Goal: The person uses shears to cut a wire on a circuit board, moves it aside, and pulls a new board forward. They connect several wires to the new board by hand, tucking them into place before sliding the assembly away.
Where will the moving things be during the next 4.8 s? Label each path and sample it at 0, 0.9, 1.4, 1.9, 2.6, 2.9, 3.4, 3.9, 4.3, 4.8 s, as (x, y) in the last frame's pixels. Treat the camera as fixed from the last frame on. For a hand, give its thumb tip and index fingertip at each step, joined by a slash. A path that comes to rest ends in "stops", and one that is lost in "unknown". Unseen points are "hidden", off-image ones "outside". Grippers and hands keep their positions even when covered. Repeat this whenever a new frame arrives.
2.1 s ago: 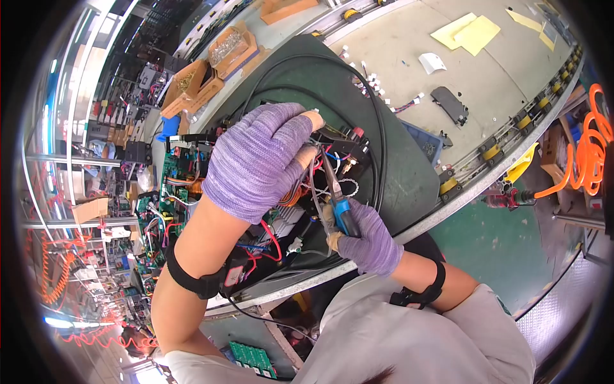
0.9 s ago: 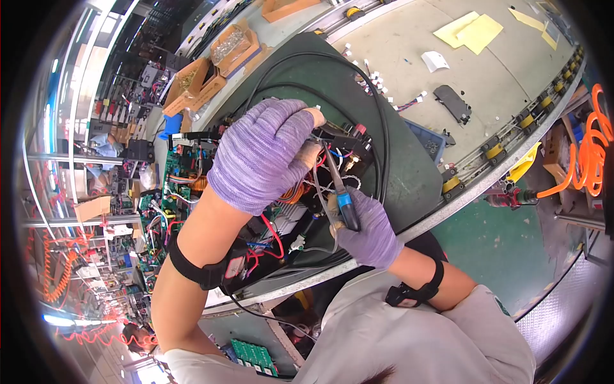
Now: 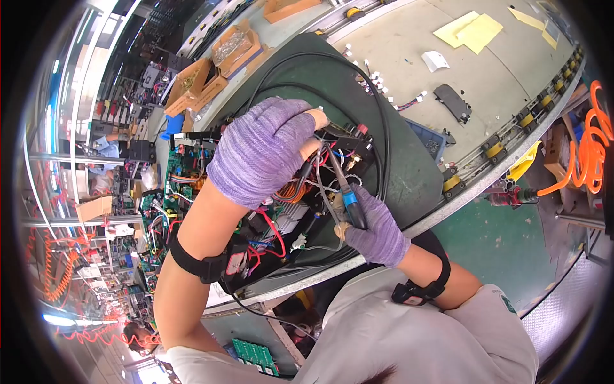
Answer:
blue-handled needle-nose pliers: (347, 194) (350, 194) (364, 203) (360, 122) (338, 75) (405, 116) (371, 141) (336, 143) stops
black chassis with circuit boards and power cord: (290, 204) (293, 199) (276, 199) (264, 196) (289, 205) (295, 209) (296, 191) stops
left hand: (311, 146)/(321, 117) (315, 144)/(320, 116) (274, 144)/(269, 90) (211, 254)/(208, 226) (203, 303)/(184, 259) (272, 135)/(275, 132) (327, 119)/(307, 119) (313, 116)/(311, 110) stops
right hand: (340, 227)/(337, 199) (346, 229)/(341, 201) (355, 231)/(358, 193) (352, 157)/(365, 118) (342, 113)/(352, 78) (389, 160)/(389, 128) (366, 184)/(371, 149) (325, 187)/(326, 167) (324, 188)/(327, 167) (323, 181)/(325, 166)

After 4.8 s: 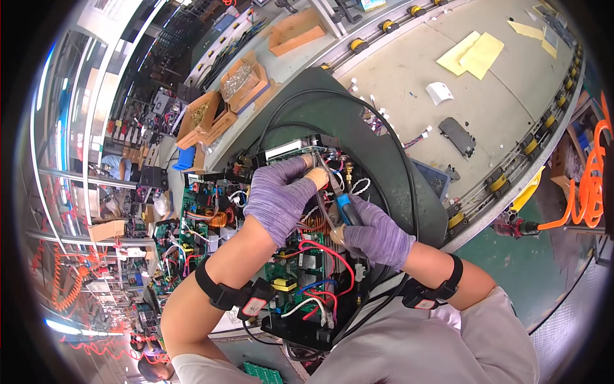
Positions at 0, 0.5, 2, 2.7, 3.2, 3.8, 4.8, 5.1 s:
left hand: (324, 174)/(322, 165) (326, 172)/(323, 161) (307, 158)/(298, 129) (307, 160)/(299, 134) (307, 158)/(300, 131) (306, 162)/(301, 133) (308, 157)/(302, 132) (308, 156)/(304, 131)
right hand: (332, 233)/(333, 217) (336, 232)/(332, 214) (329, 236)/(323, 215) (340, 237)/(335, 209) (332, 236)/(328, 211) (341, 232)/(336, 205) (339, 232)/(333, 206) (344, 234)/(334, 213)

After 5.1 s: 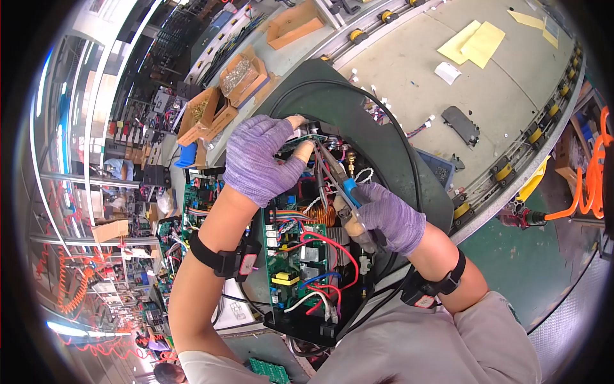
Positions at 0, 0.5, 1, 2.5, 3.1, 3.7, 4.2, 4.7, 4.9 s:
blue-handled needle-nose pliers: (346, 183) (346, 183) (338, 188) (342, 185) (344, 186) (353, 181) (441, 211) (433, 108) (437, 110)
black chassis with circuit boards and power cord: (310, 231) (308, 232) (309, 231) (309, 231) (309, 231) (307, 233) (287, 243) (337, 223) (352, 211)
left hand: (308, 145)/(303, 120) (306, 151)/(302, 124) (304, 148)/(300, 121) (306, 148)/(302, 120) (307, 147)/(302, 120) (299, 154)/(293, 119) (226, 338)/(196, 308) (279, 329)/(296, 287) (301, 315)/(314, 285)
right hand: (347, 225)/(336, 204) (353, 232)/(338, 204) (334, 225)/(325, 202) (339, 229)/(329, 198) (341, 227)/(330, 201) (356, 223)/(342, 202) (435, 249)/(434, 220) (430, 140)/(449, 104) (439, 133)/(449, 101)

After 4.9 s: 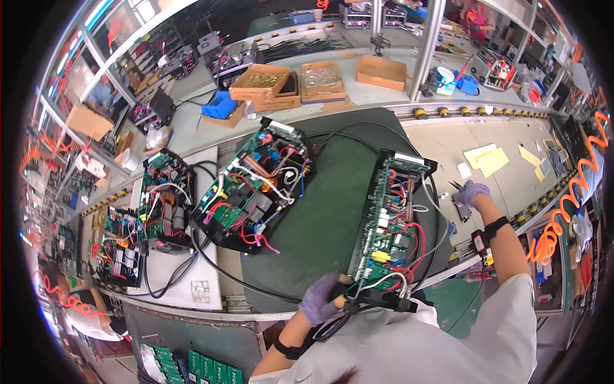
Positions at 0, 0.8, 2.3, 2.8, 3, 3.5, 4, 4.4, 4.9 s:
blue-handled needle-nose pliers: (461, 190) hidden hidden hidden hidden hidden hidden (466, 206) (466, 206)
black chassis with circuit boards and power cord: (393, 230) (372, 217) (409, 183) (407, 148) (386, 122) (395, 140) (389, 144) (341, 134) (324, 143)
black chassis with circuit boards and power cord: (256, 187) (256, 187) (256, 187) (256, 187) (262, 186) (276, 200) (264, 264) (243, 287) (217, 335)
left hand: (346, 302)/(346, 281) (306, 267)/(311, 256) (383, 259)/(365, 225) (203, 207)/(203, 204) (195, 201)/(204, 208) (239, 232)/(240, 230) (228, 332)/(235, 316) (197, 360)/(202, 341) outside
right hand: (459, 204)/(468, 188) (416, 184)/(413, 175) (457, 215)/(455, 201) (446, 152)/(441, 142) (441, 125)/(432, 114) (444, 176)/(439, 165) (421, 187)/(429, 167) (306, 179)/(319, 157) (316, 271)/(303, 236)

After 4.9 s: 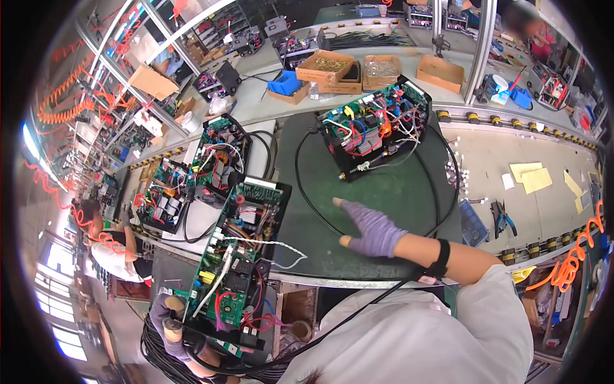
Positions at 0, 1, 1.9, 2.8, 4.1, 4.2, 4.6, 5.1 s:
black chassis with circuit boards and power cord: (237, 264) (381, 197) stops
left hand: (167, 323)/(175, 305) (298, 165)/(319, 174) (357, 261)/(348, 243) (344, 264)/(342, 259) (364, 254)/(361, 243) (362, 258)/(358, 248) (369, 264)/(362, 257) (354, 261)/(352, 245)
right hand: (345, 238)/(340, 202) (452, 214)/(468, 190) (363, 255)/(347, 240) (354, 253)/(350, 232) (369, 255)/(369, 245) (370, 254)/(368, 245) (367, 255)/(358, 239) (373, 251)/(365, 239)

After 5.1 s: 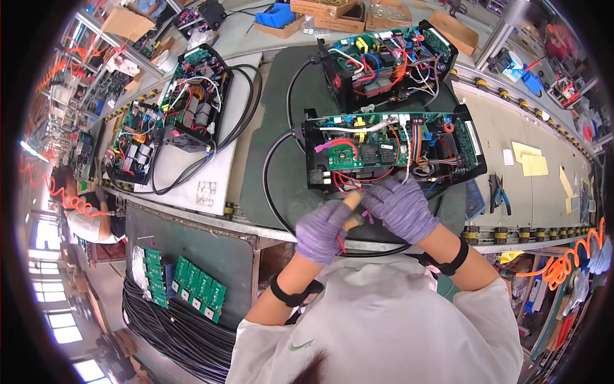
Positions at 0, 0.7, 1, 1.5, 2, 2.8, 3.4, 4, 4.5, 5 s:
left hand: (349, 220)/(349, 201) (341, 224)/(334, 206) (342, 215)/(345, 210) (344, 208)/(343, 198) (339, 206)/(316, 192) (330, 191)/(302, 154) (331, 194)/(307, 155) (355, 231)/(348, 207) (344, 212)/(344, 208) (345, 206)/(356, 206)
right hand: (372, 210)/(364, 194) (353, 200)/(347, 186) (365, 205)/(360, 189) (350, 211)/(332, 185) (346, 172)/(343, 157) (342, 167)/(323, 154) (336, 170)/(326, 149) (371, 226)/(357, 202) (362, 211)/(361, 195) (370, 198)/(361, 186)

